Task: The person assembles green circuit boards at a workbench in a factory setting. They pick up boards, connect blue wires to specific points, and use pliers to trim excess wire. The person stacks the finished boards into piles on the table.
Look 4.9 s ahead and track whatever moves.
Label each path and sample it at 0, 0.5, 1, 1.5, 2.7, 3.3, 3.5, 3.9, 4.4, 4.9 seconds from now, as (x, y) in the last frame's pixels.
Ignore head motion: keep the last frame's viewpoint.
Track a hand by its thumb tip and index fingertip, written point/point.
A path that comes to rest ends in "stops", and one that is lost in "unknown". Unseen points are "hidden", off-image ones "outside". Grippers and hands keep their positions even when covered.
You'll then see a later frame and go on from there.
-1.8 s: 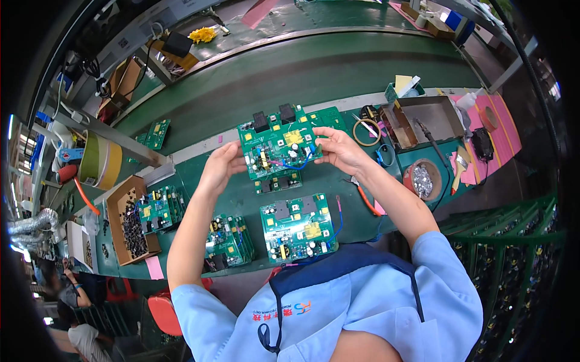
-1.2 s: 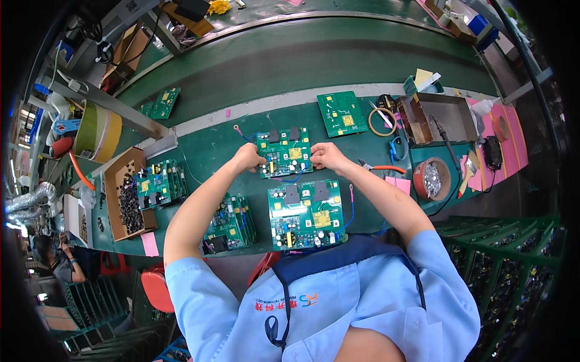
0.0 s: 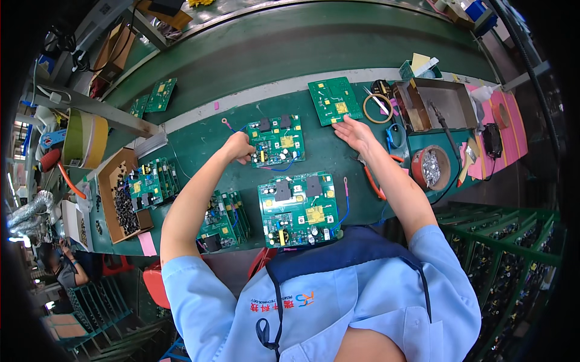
green circuit board with blue wires: (275, 141) (282, 157) stops
green circuit board with blue wires: (334, 100) (330, 93) (317, 103) (327, 115) (321, 123) (314, 128) (315, 128) (313, 127) (307, 99) (302, 112)
left hand: (253, 150)/(249, 151) (247, 119)/(244, 123) (275, 109)/(286, 102) (279, 128)/(288, 116) (276, 126)/(286, 123) (276, 128)/(285, 127) (278, 128)/(286, 128) (287, 131)/(288, 124) (248, 108)/(263, 114) (261, 118)/(271, 117)
right hand: (345, 115)/(339, 117) (344, 110)/(342, 111) (350, 105)/(342, 107) (359, 106)/(353, 112) (353, 109)/(338, 114) (347, 118)/(337, 122) (347, 117)/(336, 121) (343, 121)/(332, 124) (341, 122)/(335, 117) (347, 107)/(341, 98)

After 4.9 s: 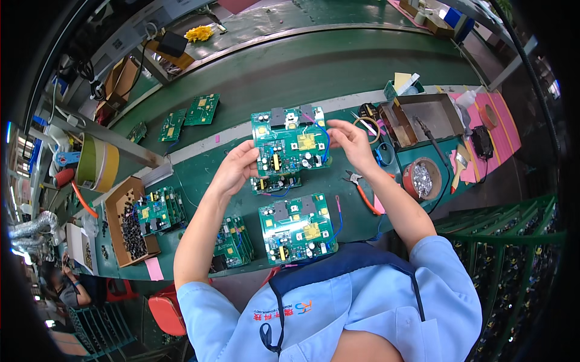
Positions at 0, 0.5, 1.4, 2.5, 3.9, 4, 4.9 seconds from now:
green circuit board with blue wires: (290, 140) (283, 141) (270, 169) (273, 178) stops
green circuit board with blue wires: (202, 110) (202, 110) (202, 110) (221, 99) (286, 139) (287, 141) (286, 144)
left hand: (258, 148)/(266, 147) (252, 153)/(260, 147) (250, 180)/(247, 182) (224, 110)/(226, 110) (271, 149)/(279, 150) (270, 151)/(278, 151) (268, 146)/(274, 155)
right hand: (332, 133)/(327, 125) (318, 143)/(313, 136) (295, 170)/(294, 167) (343, 179)/(340, 177) (338, 126)/(329, 123) (337, 128)/(327, 125) (338, 128)/(326, 130)

